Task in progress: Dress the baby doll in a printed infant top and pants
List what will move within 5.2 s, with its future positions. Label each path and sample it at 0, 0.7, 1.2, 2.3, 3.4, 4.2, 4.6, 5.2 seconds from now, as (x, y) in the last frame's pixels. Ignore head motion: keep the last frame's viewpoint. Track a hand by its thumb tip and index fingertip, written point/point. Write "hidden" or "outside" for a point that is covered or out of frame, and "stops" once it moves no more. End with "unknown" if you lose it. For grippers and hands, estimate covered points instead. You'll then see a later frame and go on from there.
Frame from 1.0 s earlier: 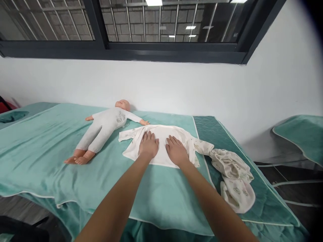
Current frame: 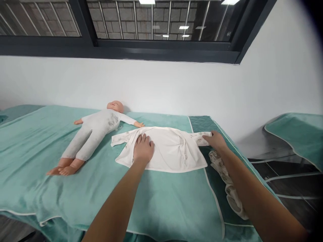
left hand: (152, 141)/(149, 137) (152, 142)/(149, 137) (151, 141)/(150, 137) (151, 142)/(150, 137) (151, 141)/(150, 138) (152, 141)/(150, 138) (151, 141)/(150, 138) (167, 149)/(166, 144)
right hand: (204, 135)/(207, 135) (185, 141)/(185, 136) (178, 139)/(178, 138) (166, 151)/(164, 151) (188, 133)/(190, 130) (180, 154)/(179, 152) (183, 153)/(186, 150) (199, 152)/(200, 147)

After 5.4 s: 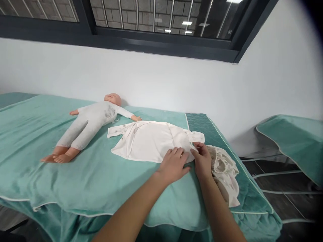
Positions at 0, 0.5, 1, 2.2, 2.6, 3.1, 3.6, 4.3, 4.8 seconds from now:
white printed infant top: (157, 142) (157, 142) (156, 143) (157, 147) (160, 148) (159, 149) (162, 149) (165, 148) (162, 149)
left hand: (189, 165)/(187, 156) (186, 162)/(183, 164) (182, 159)/(180, 164) (114, 138)/(114, 133) (113, 134)/(116, 128) (106, 132)/(114, 129) (120, 144)/(122, 143) (144, 156)/(146, 154) (120, 144)/(122, 144)
right hand: (192, 150)/(194, 143) (192, 156)/(187, 151) (173, 135)/(173, 129) (157, 135)/(158, 128) (137, 130)/(135, 129) (139, 131)/(137, 125) (140, 125)/(138, 124) (148, 129)/(149, 131) (143, 122)/(140, 124)

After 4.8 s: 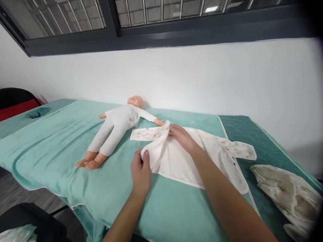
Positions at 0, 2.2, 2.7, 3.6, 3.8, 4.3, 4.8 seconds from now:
baby doll with white cloth body: (120, 119) (143, 124) (194, 144) (194, 147) (195, 147) stops
white printed infant top: (190, 157) (183, 153) stops
left hand: (147, 153)/(149, 153) (127, 122)/(136, 126) (189, 150)/(187, 146) (161, 138)/(159, 136) (156, 134)/(156, 136) (149, 132)/(148, 134) (152, 134)/(149, 131)
right hand: (171, 127)/(167, 129) (149, 101)/(160, 99) (197, 115)/(207, 111) (162, 131)/(164, 127) (164, 129)/(166, 126) (162, 132)/(168, 130) (171, 126)/(171, 123)

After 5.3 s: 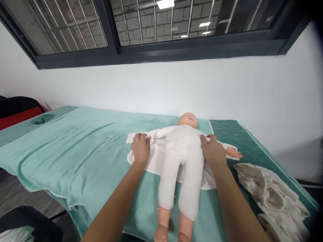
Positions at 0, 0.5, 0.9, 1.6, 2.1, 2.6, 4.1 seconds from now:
baby doll with white cloth body: (183, 148) (180, 146) (177, 145) (172, 145) (172, 146) hidden (168, 144)
left hand: (148, 138)/(147, 137) (144, 140)/(142, 137) (148, 139)/(148, 137) (171, 142)/(176, 139) (168, 161)/(165, 152) (177, 155)/(181, 151) (199, 136)/(203, 132)
right hand: (204, 136)/(208, 137) (196, 136)/(198, 132) (193, 138)/(194, 132) (187, 142)/(188, 134) (187, 142)/(188, 133) unknown

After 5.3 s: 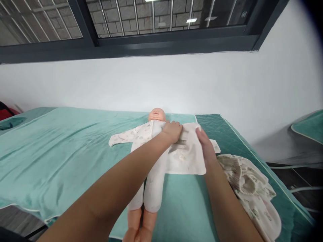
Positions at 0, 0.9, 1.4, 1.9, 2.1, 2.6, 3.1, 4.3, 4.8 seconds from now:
baby doll with white cloth body: (152, 143) (152, 145) (152, 145) (152, 145) (152, 145) (152, 146) (159, 134) stops
white printed infant top: (165, 146) (156, 145) (156, 145) (154, 145) (154, 145) (154, 145) (159, 132) stops
left hand: (179, 136)/(180, 130) (171, 134)/(177, 128) (155, 119)/(158, 118) (132, 152)/(135, 152) (132, 156)/(134, 155) (136, 140)/(144, 142) (144, 127)/(148, 127) (119, 128)/(118, 125) (133, 140)/(133, 133)

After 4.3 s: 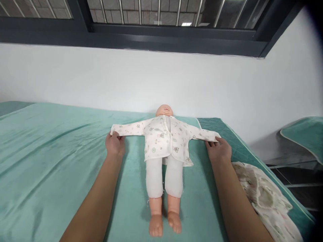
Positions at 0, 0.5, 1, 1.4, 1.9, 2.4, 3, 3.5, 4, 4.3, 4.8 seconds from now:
left hand: (118, 132)/(116, 128) (136, 146)/(136, 138) (146, 163)/(148, 160) (141, 164)/(143, 165) (146, 163)/(149, 157) (142, 162)/(145, 160) (139, 157)/(140, 153) (148, 154)/(151, 151) (120, 146)/(123, 148) (121, 147)/(121, 150) (126, 152)/(120, 149)
right hand: (216, 138)/(217, 134) (189, 144)/(194, 133) (191, 168)/(190, 159) (196, 166)/(194, 161) (187, 167)/(182, 159) (186, 167)/(182, 164) (190, 163)/(189, 162) (186, 162)/(184, 160) unknown

